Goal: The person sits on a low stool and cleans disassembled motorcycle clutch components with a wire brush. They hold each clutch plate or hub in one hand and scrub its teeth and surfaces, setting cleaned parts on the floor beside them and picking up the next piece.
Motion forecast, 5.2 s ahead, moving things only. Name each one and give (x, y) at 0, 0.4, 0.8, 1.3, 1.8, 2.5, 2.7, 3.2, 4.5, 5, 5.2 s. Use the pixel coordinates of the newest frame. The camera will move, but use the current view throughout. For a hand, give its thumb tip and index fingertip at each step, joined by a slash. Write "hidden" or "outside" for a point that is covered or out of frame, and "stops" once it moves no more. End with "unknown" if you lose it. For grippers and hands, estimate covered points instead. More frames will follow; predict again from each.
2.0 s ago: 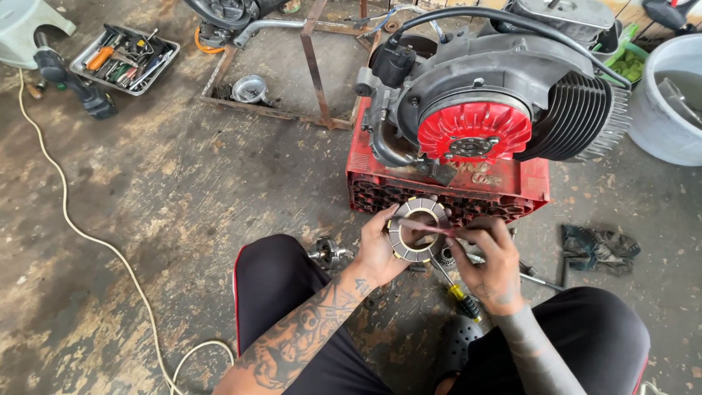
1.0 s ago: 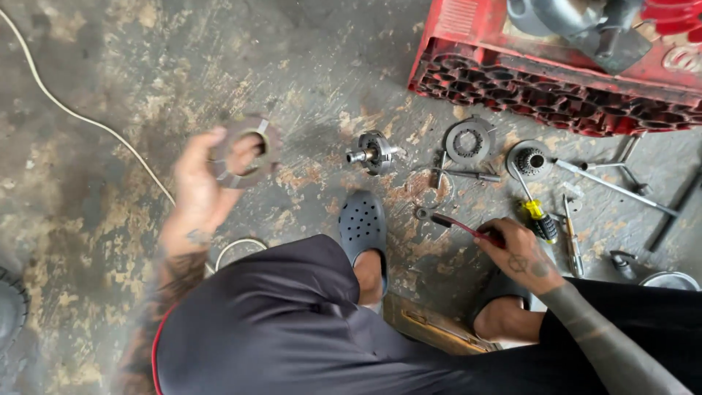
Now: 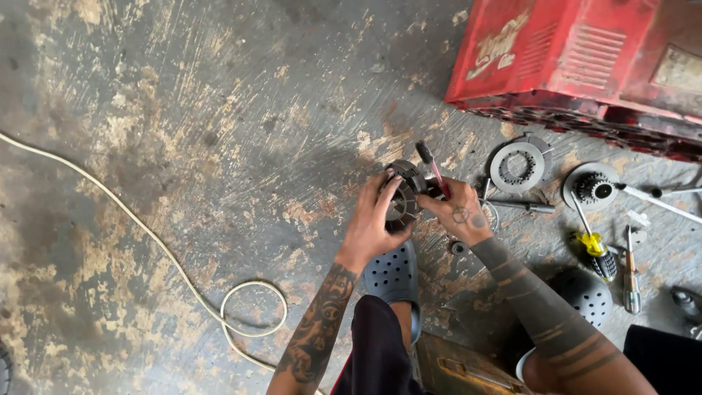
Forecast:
segmented clutch friction plate: (399, 203) (413, 197) (412, 194) (419, 193) (416, 193) (417, 194) (416, 193) (414, 192) (420, 187) (426, 185) (429, 185)
red-handled wire brush: (434, 170) (452, 169) (455, 171) (460, 182) (462, 180) (461, 178) (459, 177) (458, 177) (452, 178) (460, 173) (464, 175)
clutch hub with shaft: (406, 184) (418, 187) (407, 193) (413, 192) (414, 197) (412, 196) (411, 196) (408, 193) (416, 191) (424, 189) (431, 189)
left hand: (412, 224)/(400, 174) (424, 219)/(417, 172) (426, 219)/(406, 173) (431, 218)/(410, 180) (408, 211)/(387, 161) (397, 186)/(386, 182) (395, 187)/(385, 181) (402, 180)/(384, 178) (408, 180)/(387, 185) (404, 181)/(394, 182) (409, 181)/(399, 182)
right hand: (416, 200)/(428, 192) (432, 191)/(441, 201) (436, 193)/(438, 194) (444, 196)/(441, 194) (446, 196)/(443, 189) (445, 192)/(442, 189) (444, 194)/(441, 191) (441, 195)/(439, 190) (436, 193)/(446, 189) (440, 193)/(457, 201) (443, 195)/(458, 204)

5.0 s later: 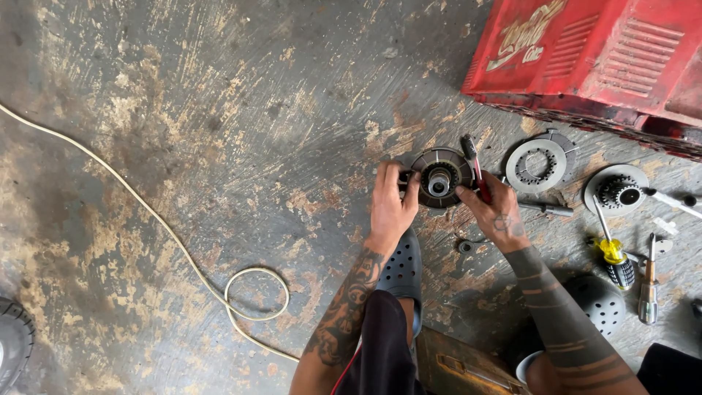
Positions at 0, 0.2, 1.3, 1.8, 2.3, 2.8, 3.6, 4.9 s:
segmented clutch friction plate: (441, 178) (444, 178) (444, 179) (444, 177) (416, 177) stops
red-handled wire brush: (476, 168) (481, 169) (476, 162) (474, 161) (532, 171) (535, 164) (567, 169) outside
clutch hub with shaft: (439, 182) (446, 182) (448, 185) (446, 182) (424, 177) stops
toothed steel clutch plate: (535, 166) (535, 166) (535, 166) (535, 166) (535, 166) (555, 177) (555, 188) hidden
left hand: (418, 172)/(408, 173) (423, 173)/(413, 173) (423, 171)/(423, 156) (423, 164)/(422, 150) (420, 164)/(400, 142) (407, 166)/(386, 137) (417, 175)/(393, 141) unknown
right hand: (454, 187)/(470, 196) (456, 189)/(472, 200) (459, 182)/(465, 190) (452, 179)/(462, 182) (498, 183)/(511, 177) (517, 191)/(552, 160) (549, 188)/(571, 171) outside

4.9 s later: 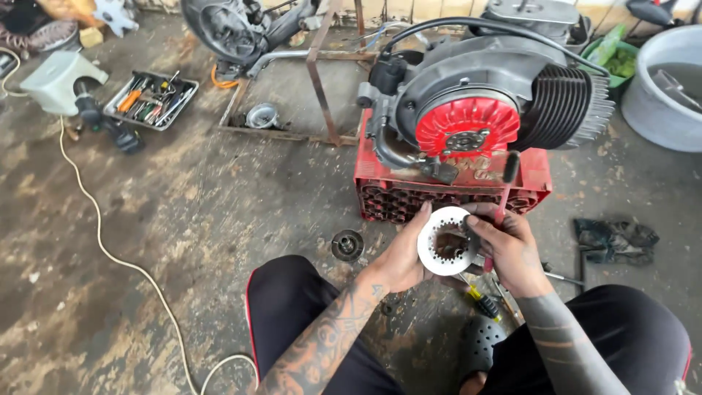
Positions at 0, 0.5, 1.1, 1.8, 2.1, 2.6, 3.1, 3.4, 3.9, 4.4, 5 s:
red-handled wire brush: (500, 211) (463, 202) (415, 227) (437, 211) (419, 225) (404, 235) (413, 221) (417, 216) (401, 244) (420, 225) (420, 221)
toothed steel clutch plate: (449, 240) (420, 205) (408, 217) (406, 218) (396, 220) (383, 207) (370, 208) (370, 209) (373, 210) (381, 213) (396, 223)
left hand: (429, 192)/(472, 222) (390, 190)/(413, 187) (384, 188)/(415, 200) (385, 201)/(408, 207) (379, 193)/(403, 196) (364, 201)/(375, 173) (342, 198)/(363, 173) (342, 190)/(365, 178) (345, 187)/(373, 182) (352, 194)/(377, 194) (369, 198)/(397, 194)
right hand: (467, 220)/(463, 210) (472, 226)/(465, 211) (421, 240)/(417, 238) (441, 226)/(442, 222) (424, 241)/(422, 236) (412, 253)/(410, 245) (423, 240)/(423, 238) (431, 237)/(432, 234) (412, 257)/(411, 250) (433, 241)/(433, 235) (432, 235)/(428, 228)

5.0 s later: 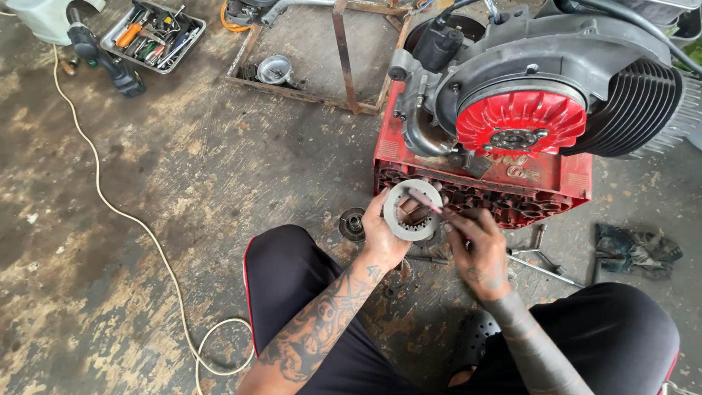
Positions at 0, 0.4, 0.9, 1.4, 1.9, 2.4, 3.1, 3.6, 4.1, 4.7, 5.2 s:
red-handled wire brush: (437, 210) (457, 196) (427, 221) (436, 215) (443, 210) (419, 220) (449, 205) (443, 215) (413, 225) (412, 229) (439, 217)
left hand: (384, 181)/(415, 179) (401, 190)/(425, 190) (396, 179)/(425, 186) (402, 184)/(422, 191) (397, 198)/(418, 201) (393, 172)/(427, 201) (407, 178)/(432, 182) (399, 185)/(419, 186) (396, 181)/(420, 178) stops
right hand: (448, 225)/(444, 218) (465, 212)/(463, 203) (434, 236)/(432, 230) (440, 227)/(439, 218) (452, 225)/(452, 218) (427, 235)/(426, 226) (454, 222)/(456, 216) (448, 224)/(445, 216) (426, 240)/(422, 226) (425, 243)/(418, 230) (447, 229)/(443, 222)

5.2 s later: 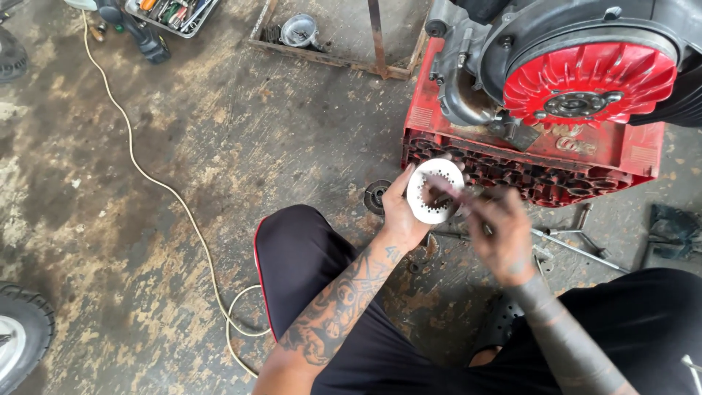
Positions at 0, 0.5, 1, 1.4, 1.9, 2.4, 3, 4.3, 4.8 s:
red-handled wire brush: (461, 197) (448, 202) (444, 197) (441, 209) (463, 190) (437, 221) (457, 214) (509, 194) (509, 194)
toothed steel clutch plate: (435, 191) (420, 177) (403, 174) (406, 174) (405, 175) (414, 181) (431, 193) (436, 198) (441, 205)
left hand: (414, 157)/(441, 154) (382, 156)/(422, 140) (369, 149)/(394, 135) (372, 145)/(404, 140) (373, 149)/(404, 139) (382, 154)/(413, 150) (403, 168)/(428, 176) (407, 171)/(446, 172) (417, 176)/(455, 181)
right hand: (468, 211)/(465, 203) (459, 216)/(455, 207) (454, 217)/(453, 209) (453, 226)/(453, 223) (475, 207)/(475, 202) (450, 228)/(446, 221) (466, 222)/(467, 216) (521, 202)/(526, 190) (520, 202)/(526, 190)

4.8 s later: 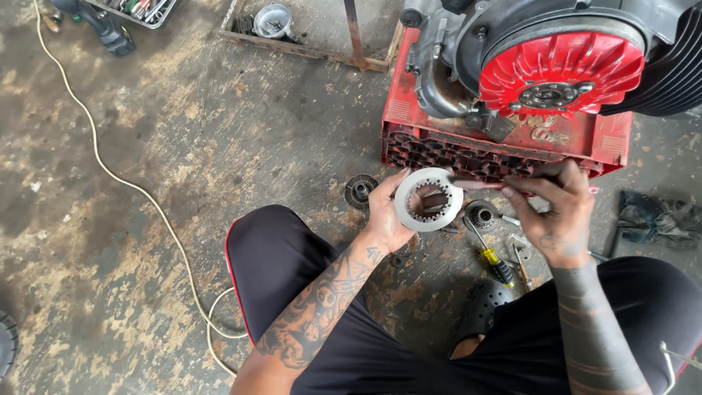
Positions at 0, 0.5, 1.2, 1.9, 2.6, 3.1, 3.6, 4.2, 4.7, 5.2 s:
red-handled wire brush: (496, 185) (502, 182) (465, 194) (470, 191) (469, 189) (453, 198) (441, 206) (429, 215) (432, 214) (459, 197)
toothed steel clutch plate: (428, 200) (435, 204) (436, 208) (438, 212) (436, 210) (430, 202) (422, 196) (404, 182) stops
left hand: (403, 171)/(441, 174) (411, 176)/(436, 180) (419, 179)/(438, 177) (419, 178)/(443, 175) (420, 177)/(443, 174) (410, 176)/(434, 172) (398, 166)/(424, 159) (369, 154)/(405, 145) (365, 154)/(402, 143) (365, 154)/(403, 152)
right hand: (506, 193)/(512, 181) (512, 191)/(518, 176) (476, 201)/(478, 197) (478, 197)/(482, 194) (477, 192)/(478, 186) (459, 203)/(460, 197) (450, 210)/(452, 203) (433, 220)/(433, 211) (438, 218)/(439, 212) (466, 203)/(472, 199)

